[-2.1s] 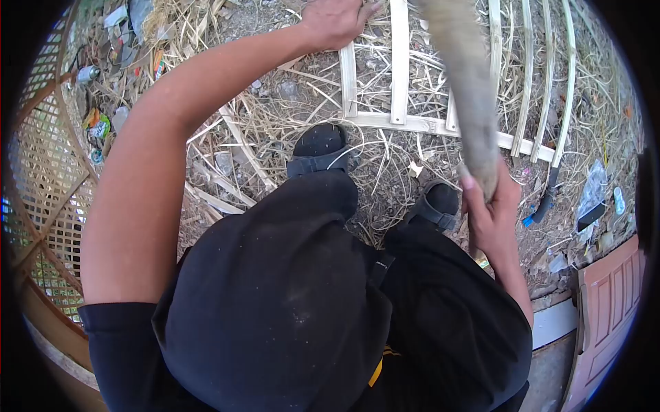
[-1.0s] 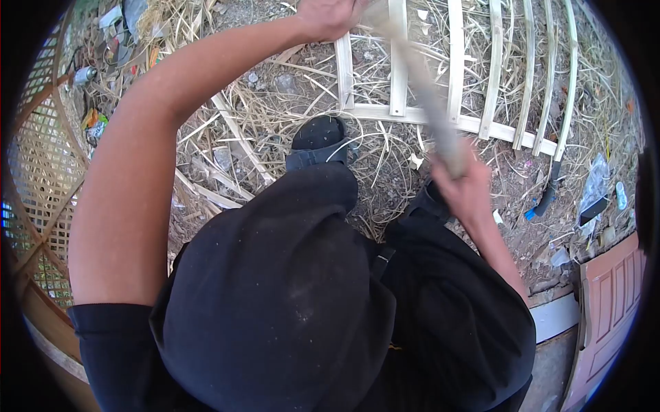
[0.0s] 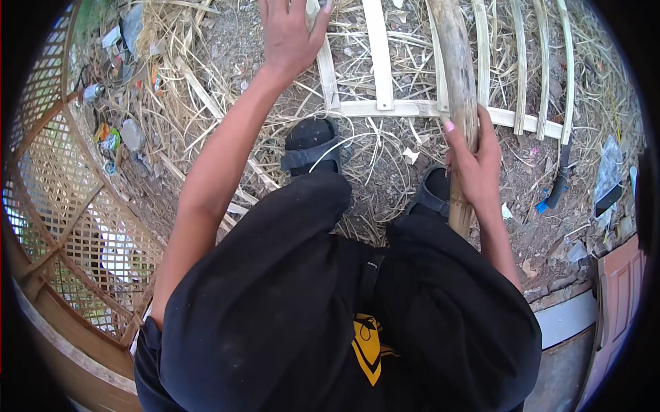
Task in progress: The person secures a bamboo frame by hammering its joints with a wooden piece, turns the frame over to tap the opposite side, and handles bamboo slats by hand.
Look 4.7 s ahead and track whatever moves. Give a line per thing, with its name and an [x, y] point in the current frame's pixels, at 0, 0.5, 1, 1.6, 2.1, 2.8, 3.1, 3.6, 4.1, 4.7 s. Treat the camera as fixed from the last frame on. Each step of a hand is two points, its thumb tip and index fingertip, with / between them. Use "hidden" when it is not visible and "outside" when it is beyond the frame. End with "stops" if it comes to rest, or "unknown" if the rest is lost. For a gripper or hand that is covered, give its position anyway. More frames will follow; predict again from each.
thick wooden stick: [462, 103] [426, 110] [428, 110] [426, 111] [427, 113] [429, 114] [417, 122] [411, 137] [400, 125] [448, 118]
left hand: [330, 10]/outside [341, 105]/[335, 90] [341, 111]/[331, 99] [342, 101]/[330, 98] [335, 107]/[330, 103] [335, 108]/[331, 104] [315, 49]/[311, 34] [333, 21]/outside stops
right hand: [445, 124]/[460, 107] [421, 135]/[431, 111] [424, 133]/[433, 110] [421, 131]/[432, 107] [422, 130]/[432, 106] [424, 133]/[435, 109] [426, 156]/[435, 122] [422, 177]/[430, 136] [413, 181]/[425, 130] [431, 184]/[453, 139]

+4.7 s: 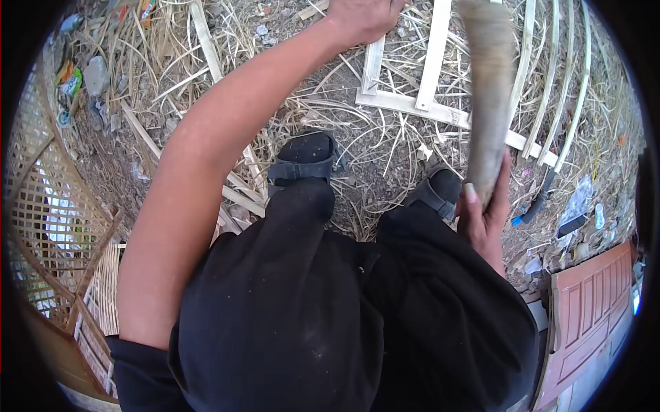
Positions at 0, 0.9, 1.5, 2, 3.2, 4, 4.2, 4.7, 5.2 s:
thick wooden stick: [489, 129] [472, 130] [459, 111] [460, 101] [452, 62] [396, 86] [395, 89] [390, 89] [454, 86]
left hand: outside outside [409, 1]/outside [406, 4]/outside [406, 30]/outside [355, 113]/[397, 65] [358, 114]/[400, 63] [362, 112]/[396, 64] [360, 110]/[389, 42]
right hand: [461, 186]/[485, 148] [456, 179]/[474, 152] [434, 133]/[439, 125] [432, 119]/[439, 111] [453, 110]/[471, 107] [392, 112]/[421, 87] [395, 112]/[423, 87] [404, 113]/[422, 89] [430, 137]/[461, 117]

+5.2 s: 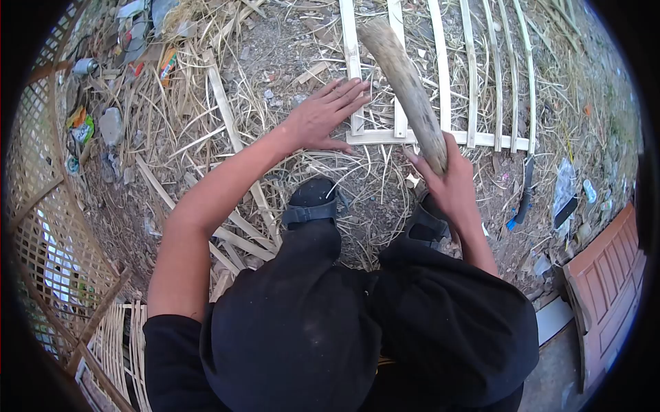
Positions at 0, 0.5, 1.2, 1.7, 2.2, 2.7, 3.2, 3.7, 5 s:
thick wooden stick: [421, 115] [466, 147] [418, 167] [419, 152] [435, 159] [528, 109] [430, 158] [448, 139] [430, 179]
left hand: [353, 153]/[368, 94] [350, 154]/[370, 93] [355, 154]/[366, 93] [361, 152]/[373, 95] [397, 51]/[400, 36] [392, 29]/[384, 4] [390, 28]/[384, 3] stops
right hand: [411, 158]/[432, 139] [437, 190]/[447, 178] [419, 207]/[432, 194] [414, 193]/[428, 190] [426, 205]/[443, 202] [480, 169]/[484, 164] [457, 183]/[460, 175] [474, 176]/[470, 163] [461, 193]/[459, 182]

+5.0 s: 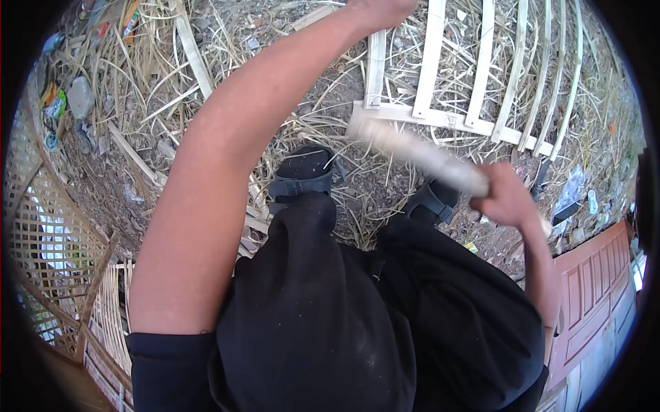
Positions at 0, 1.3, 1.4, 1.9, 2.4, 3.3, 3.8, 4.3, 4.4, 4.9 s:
thick wooden stick: [445, 168] [469, 156] [428, 160] [455, 161] [477, 159] [425, 154] [477, 148] [455, 167] [434, 176] [496, 217]
right hand: [477, 193]/[477, 180] [454, 209]/[463, 184] [443, 213]/[453, 188] [441, 225]/[454, 201] [445, 226]/[465, 191] [435, 222]/[456, 184] [451, 212]/[467, 184] [456, 229]/[470, 205] [447, 232]/[457, 209] [479, 216]/[482, 204]

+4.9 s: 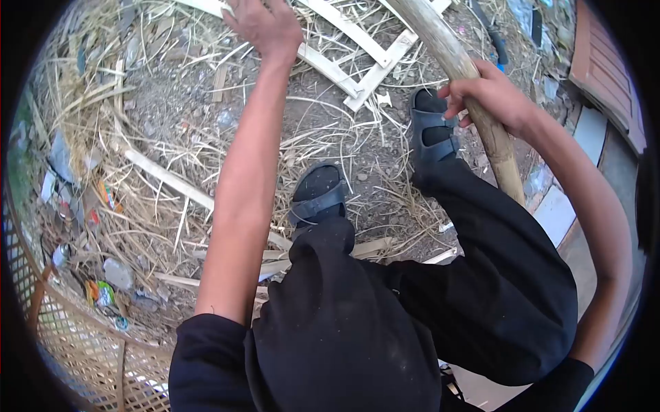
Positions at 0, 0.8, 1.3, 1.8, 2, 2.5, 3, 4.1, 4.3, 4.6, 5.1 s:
thick wooden stick: [464, 77] [401, 110] [396, 108] [399, 93] [394, 92] [414, 138] [413, 148] [474, 152] [405, 151] [401, 157] [429, 140]
left hand: outside [313, 8]/outside unknown
right hand: [448, 90]/[446, 81] [389, 97]/[384, 96] [381, 102]/[377, 99] [378, 98]/[376, 93] [383, 117]/[388, 103] [392, 166]/[404, 153] [405, 172]/[413, 158] [410, 172]/[415, 160] [398, 174]/[404, 168] [395, 175]/[400, 176] [405, 170]/[409, 171]

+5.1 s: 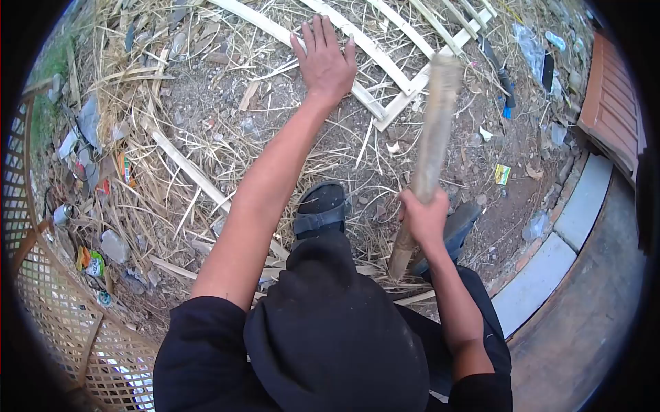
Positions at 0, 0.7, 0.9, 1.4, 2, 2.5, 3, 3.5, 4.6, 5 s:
thick wooden stick: [428, 170] [423, 177] [391, 201] [456, 171] [423, 183] [455, 152] [487, 154] [509, 154] [517, 152] [520, 151]
slatted bamboo frame: [371, 12] [371, 12] [371, 12] [371, 12] [371, 12] [371, 12] outside hidden hidden outside
right hand: [402, 195]/[406, 197] [393, 204]/[395, 209] [386, 210]/[391, 214] [404, 206]/[407, 208] [404, 207]/[409, 213] [429, 182]/[432, 182] [461, 154]/[464, 164] [487, 150]/[489, 160] unknown

